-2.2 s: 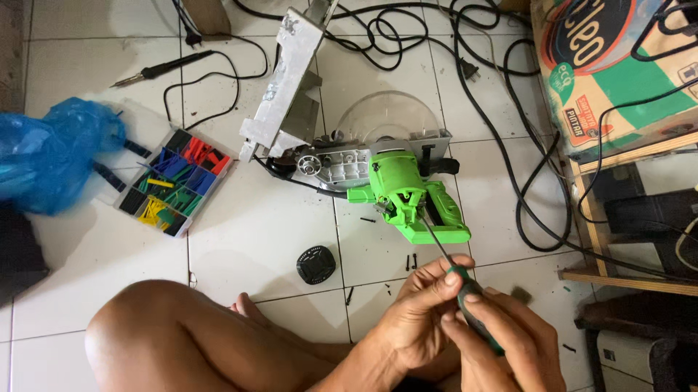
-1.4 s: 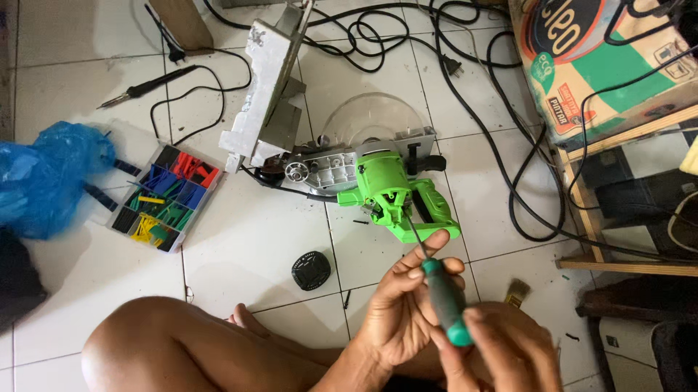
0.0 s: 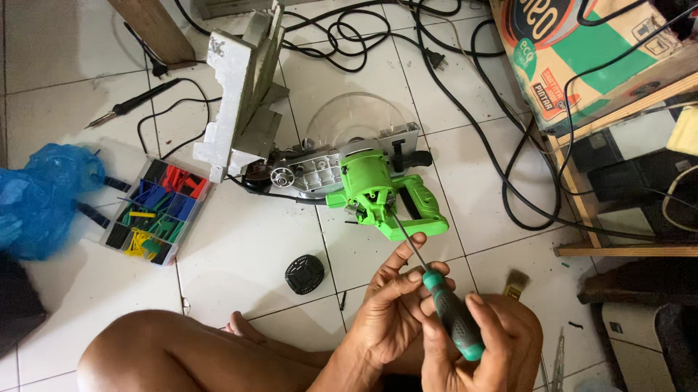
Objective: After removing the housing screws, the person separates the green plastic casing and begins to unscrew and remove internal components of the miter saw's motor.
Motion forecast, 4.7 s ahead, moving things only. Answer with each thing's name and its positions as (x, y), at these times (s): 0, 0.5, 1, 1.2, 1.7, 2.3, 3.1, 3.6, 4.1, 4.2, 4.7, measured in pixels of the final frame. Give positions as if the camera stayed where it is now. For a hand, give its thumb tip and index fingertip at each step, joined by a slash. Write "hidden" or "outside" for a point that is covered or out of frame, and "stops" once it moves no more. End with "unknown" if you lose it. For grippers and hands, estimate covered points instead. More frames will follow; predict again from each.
green-handled screwdriver: (432, 281) (430, 284) (434, 285) (442, 293) (465, 340) (468, 311) (432, 270) (418, 275) (419, 273) (420, 272) (418, 261)
left hand: (419, 277)/(424, 241) (418, 263)/(423, 233) (410, 257)/(418, 230) (393, 245)/(415, 230) (404, 254)/(412, 262) (388, 273)/(394, 268) (391, 270)/(391, 257) (388, 266)/(387, 253) (388, 266)/(387, 252) (388, 266)/(387, 251) (384, 246)/(335, 209)
right hand: (428, 317)/(472, 300) (422, 319)/(484, 304) (433, 325)/(468, 321) (445, 335)/(481, 333) (489, 390)/(507, 360) (479, 350)/(512, 343) (427, 308)/(455, 302) (409, 315)/(428, 310) (411, 313)/(434, 307) (410, 312)/(434, 306) (445, 327)/(428, 304)

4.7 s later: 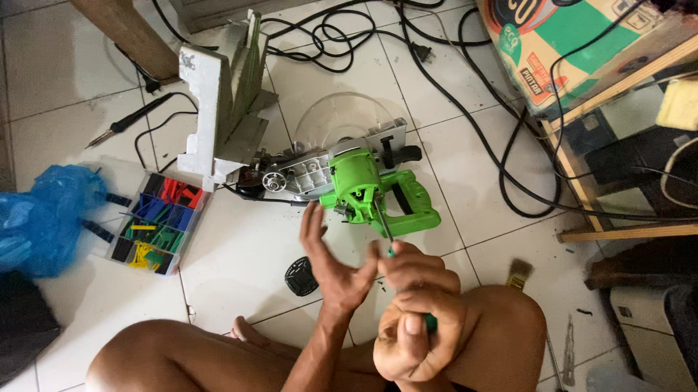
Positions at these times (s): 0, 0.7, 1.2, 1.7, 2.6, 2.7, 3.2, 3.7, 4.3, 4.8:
green-handled screwdriver: (393, 255) (384, 250) (396, 255) (395, 270) (398, 258) (398, 260) (394, 263) (399, 261) (397, 266) (406, 271)
left hand: (372, 243)/(322, 209) (358, 227)/(352, 164) (344, 199)/(377, 153) (408, 332)/(398, 286) (410, 290)/(395, 279) (420, 281)/(383, 286) (416, 276)/(395, 269) (407, 274)/(394, 267) (415, 251)/(391, 244) (403, 233)/(392, 239)
right hand: (420, 319)/(405, 297) (425, 309)/(377, 319) (449, 326)/(382, 298) (628, 293)/(582, 180) (389, 337)/(413, 324) (376, 321)/(429, 313) (396, 334)/(386, 329) (391, 345)/(401, 333) (384, 323)/(425, 323) (395, 309)/(416, 293)

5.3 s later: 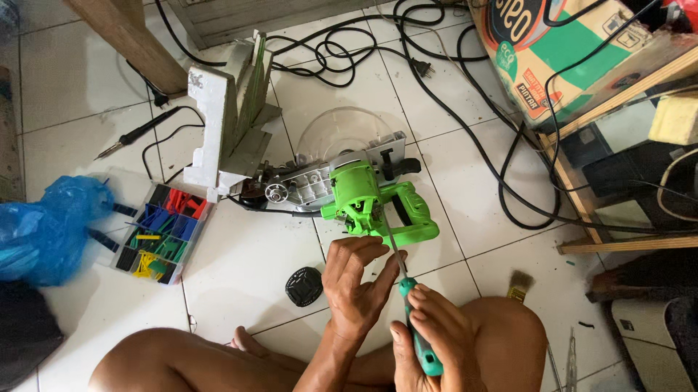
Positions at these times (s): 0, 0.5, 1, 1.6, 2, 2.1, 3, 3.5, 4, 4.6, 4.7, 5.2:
green-handled screwdriver: (407, 287) (447, 356) (471, 284) (438, 269) (450, 272) (458, 264) (521, 220) (541, 212) (538, 212) (479, 251) (460, 261) (390, 307)
left hand: (399, 251)/(386, 249) (355, 254)/(392, 287) (385, 273)/(376, 284) (382, 283)/(370, 270) (397, 275)/(368, 230) (396, 278)/(375, 232) (465, 220)/(467, 196) (423, 303)/(412, 255) (475, 232)/(479, 205) (418, 299)/(421, 286) (398, 302)/(399, 296) (335, 233)/(324, 218)
right hand: (397, 330)/(416, 315) (490, 383)/(472, 355) (504, 262)/(513, 259) (447, 234)/(461, 238) (460, 243)/(466, 246) (467, 242)/(471, 245) (541, 225)/(537, 231) (554, 224)/(547, 230) (547, 224)/(540, 230) (493, 240)/(491, 234) (468, 243)/(466, 241) (400, 281)/(406, 282)

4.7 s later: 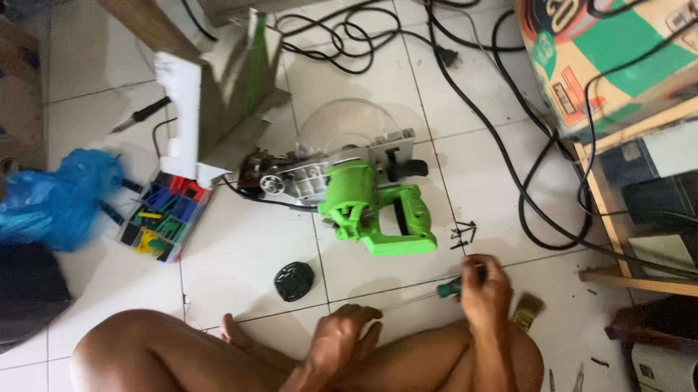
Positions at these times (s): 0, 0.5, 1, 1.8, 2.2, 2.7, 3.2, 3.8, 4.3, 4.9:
green-handled screwdriver: (445, 290) (362, 330) outside stops
metal carbon brush holder: hidden (349, 226) (350, 227) (372, 224) (374, 229) (370, 233) stops
left hand: (378, 321)/(381, 313) (306, 245)/(302, 225) (319, 232)/(318, 222) (309, 231)/(314, 218) (316, 244)/(304, 224) (358, 260)/(363, 249) (367, 249)/(373, 250) (369, 244)/(376, 248) stops
right hand: (466, 262)/(464, 259) (387, 295)/(394, 297) (354, 232)/(346, 220) (369, 235)/(373, 215) (378, 229)/(376, 220) (375, 239)/(367, 222) (373, 247)/(364, 220) (379, 234)/(373, 229) (381, 232)/(375, 226) (378, 231)/(368, 227)

